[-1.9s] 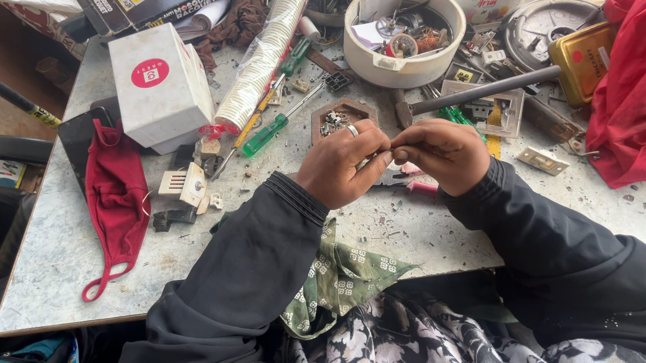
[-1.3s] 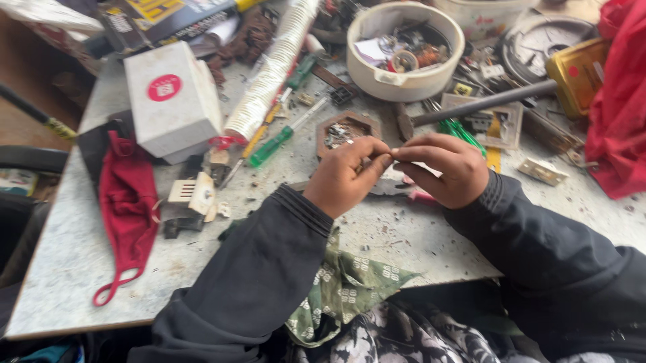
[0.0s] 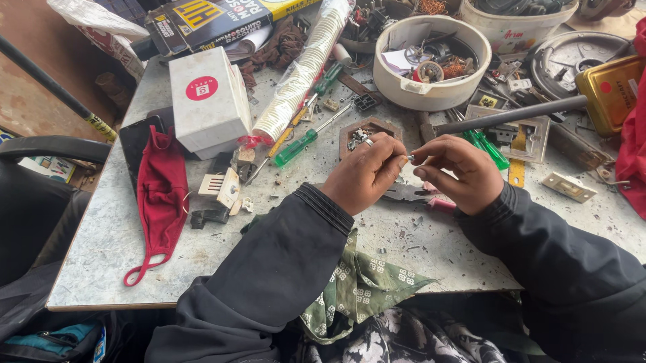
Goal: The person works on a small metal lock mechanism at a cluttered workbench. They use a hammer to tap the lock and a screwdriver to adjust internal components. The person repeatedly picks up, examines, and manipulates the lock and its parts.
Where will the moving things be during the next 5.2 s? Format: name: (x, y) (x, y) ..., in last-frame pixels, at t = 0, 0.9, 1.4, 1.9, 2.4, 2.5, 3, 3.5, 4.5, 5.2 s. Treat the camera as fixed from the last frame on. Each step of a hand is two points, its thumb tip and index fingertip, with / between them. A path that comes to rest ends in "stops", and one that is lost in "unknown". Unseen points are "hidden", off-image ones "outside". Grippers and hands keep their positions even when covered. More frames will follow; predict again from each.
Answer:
small metal lock part: (410, 158) (416, 156) (413, 163) (407, 160) (414, 159) (415, 159) (416, 164) (417, 166) (415, 155) (422, 152)
left hand: (404, 160)/(400, 156) (414, 158)/(411, 155) (401, 175)/(409, 165) (402, 160)/(396, 157) (412, 163)/(403, 160) (412, 162)/(403, 159) (415, 170)/(410, 162) (413, 174)/(411, 162) (411, 159)/(407, 154) (417, 156)/(415, 145)
right hand: (423, 170)/(419, 153) (422, 160)/(423, 157) (417, 165)/(414, 176) (417, 177)/(414, 157) (420, 169)/(423, 159) (422, 168)/(422, 159) (419, 163)/(416, 166) (424, 163)/(418, 169) (420, 158)/(422, 157) (429, 154)/(423, 147)

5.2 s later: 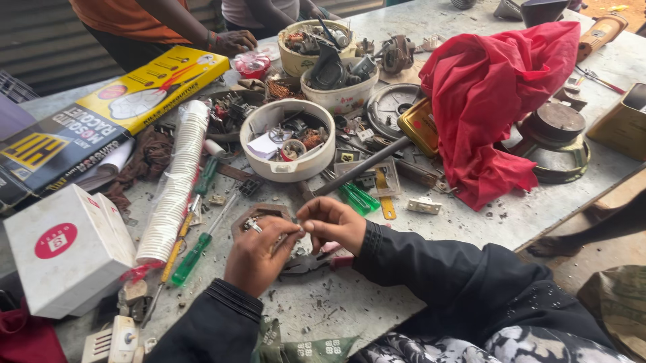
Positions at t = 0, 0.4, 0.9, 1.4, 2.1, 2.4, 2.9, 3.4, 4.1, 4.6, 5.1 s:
small metal lock part: (303, 228) (302, 234) (302, 238) (304, 238) (303, 239) (300, 239) (298, 240) (295, 242) (296, 228) (291, 228) (299, 235)
left hand: (298, 236)/(293, 228) (297, 241)/(289, 232) (298, 244)/(295, 235) (300, 241)/(298, 236) (297, 245)/(291, 236) (299, 244)/(291, 236) (289, 248)/(285, 245) (290, 245)/(289, 239) (289, 235)/(289, 225) (287, 234)/(284, 228) (295, 241)/(290, 233)
right hand: (310, 226)/(304, 220) (310, 234)/(303, 227) (307, 234)/(306, 237) (311, 239)/(308, 234) (314, 232)/(309, 233) (312, 239)/(308, 233) (320, 223)/(319, 226) (300, 248)/(302, 237) (302, 230)/(304, 228) (317, 221)/(314, 211) (306, 239)/(302, 230)

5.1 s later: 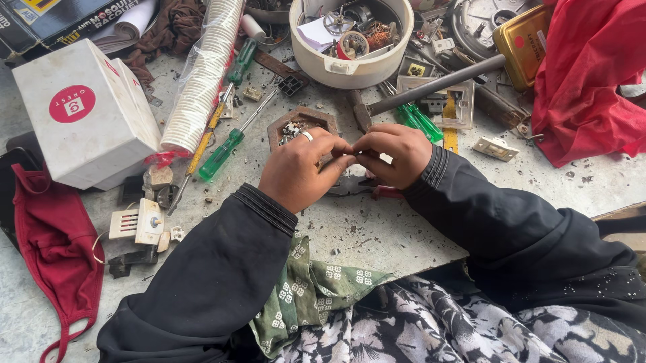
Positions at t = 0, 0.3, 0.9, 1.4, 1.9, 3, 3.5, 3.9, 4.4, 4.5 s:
hammer with grey handle: (428, 89) (428, 89) (428, 89) (428, 89) (428, 89) (430, 89) (424, 98) (423, 112) (375, 137) (382, 114)
small metal lock part: (354, 153) (359, 146) (357, 147) (356, 152) (352, 151) (334, 140) (330, 142) hidden hidden hidden
left hand: (351, 159)/(346, 149) (354, 150)/(347, 147) (350, 155)/(347, 140) (351, 154)/(345, 146) (348, 152)/(343, 148) (330, 139)/(330, 131) (327, 139)/(327, 130) (305, 112)/(301, 95) (287, 92)/(291, 87) (282, 91)/(290, 88)
right hand: (360, 160)/(357, 148) (362, 158)/(365, 150) (362, 160)/(360, 147) (360, 162)/(367, 152) (355, 160)/(358, 148) (397, 120)/(388, 101) (396, 117)/(395, 89) (397, 131)/(393, 104) (356, 149)/(345, 131) (363, 135)/(352, 122)

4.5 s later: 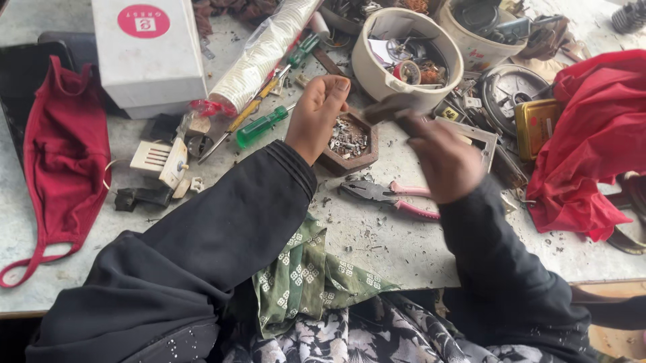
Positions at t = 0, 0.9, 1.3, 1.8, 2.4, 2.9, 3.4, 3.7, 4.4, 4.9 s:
hammer with grey handle: (428, 133) (447, 138) (447, 142) (433, 151) (483, 151) (424, 149) (486, 126) (476, 129) (469, 168) (455, 167)
small metal lock part: hidden (373, 116) (371, 104) (368, 130) (372, 133) (372, 133) (373, 139) (371, 140) (367, 125) (362, 121)
left hand: (344, 84)/(348, 84) (366, 121)/(375, 106) (368, 116)/(369, 99) (365, 132)/(369, 117) (366, 132)/(371, 123) (365, 134)/(371, 122) (367, 135)/(369, 121) (367, 136)/(370, 112) (363, 130)/(369, 105) (358, 119)/(366, 114)
right hand: (409, 144)/(404, 129) (431, 145)/(437, 115) (432, 148)/(438, 119) (424, 155)/(426, 127) (461, 153)/(466, 140) (430, 147)/(429, 131) (449, 132)/(454, 115) (443, 130)/(441, 106) (429, 161)/(427, 136) (393, 143)/(378, 120)

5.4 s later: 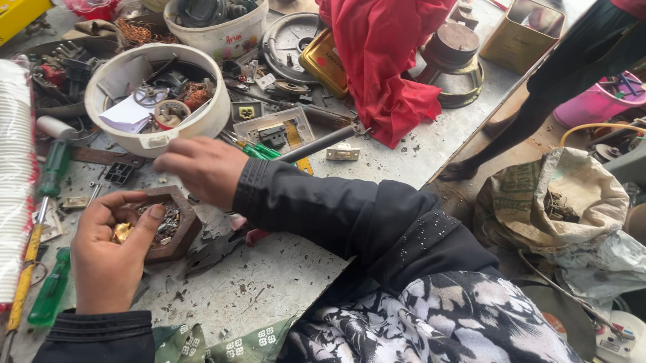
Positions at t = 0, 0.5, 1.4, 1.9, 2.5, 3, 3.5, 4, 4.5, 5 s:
bunch of small brass pieces: (123, 231) (122, 236) (133, 237) (122, 241) hidden hidden hidden hidden (157, 245) (142, 240)
left hand: (154, 211)/(141, 201) (153, 217)/(158, 207) (162, 220)/(158, 212) (152, 217)/(142, 211) (152, 219)/(141, 216) (151, 215)/(144, 212) (166, 218)/(152, 204) (174, 224)/(165, 219) (172, 223)/(169, 221) (163, 218)/(164, 215)
right hand: (184, 179)/(163, 171) (177, 217)/(144, 200) (183, 202)/(176, 196) (186, 197)/(176, 195) (186, 207)/(178, 200) (177, 207)/(168, 197) (182, 204)/(172, 195) (187, 208)/(182, 207) (184, 218)/(180, 210) (182, 215)/(173, 204)

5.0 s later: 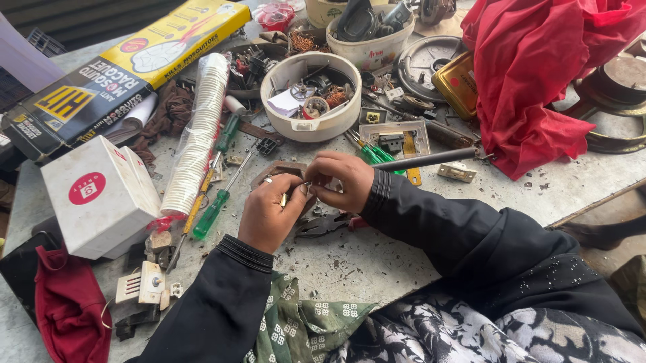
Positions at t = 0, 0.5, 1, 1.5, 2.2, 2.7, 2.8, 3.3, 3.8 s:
small metal lock part: (307, 187) (308, 183) (304, 182) (307, 186) (307, 187) (307, 186) (309, 192) (290, 189) (305, 183)
left hand: (301, 188)/(301, 186) (304, 189)/(306, 181) (301, 186)/(298, 181) (303, 187)/(299, 184) (303, 186)/(298, 183) (291, 186)/(290, 168) (284, 180)/(286, 158) (292, 207)/(281, 143) (302, 191)/(302, 183)
right hand: (313, 190)/(309, 180) (313, 182)/(313, 186) (314, 191)/(305, 176) (313, 195)/(309, 183) (313, 192)/(313, 185) (313, 195)/(317, 185) (312, 197)/(314, 186) (306, 205)/(289, 182) (312, 190)/(312, 178)

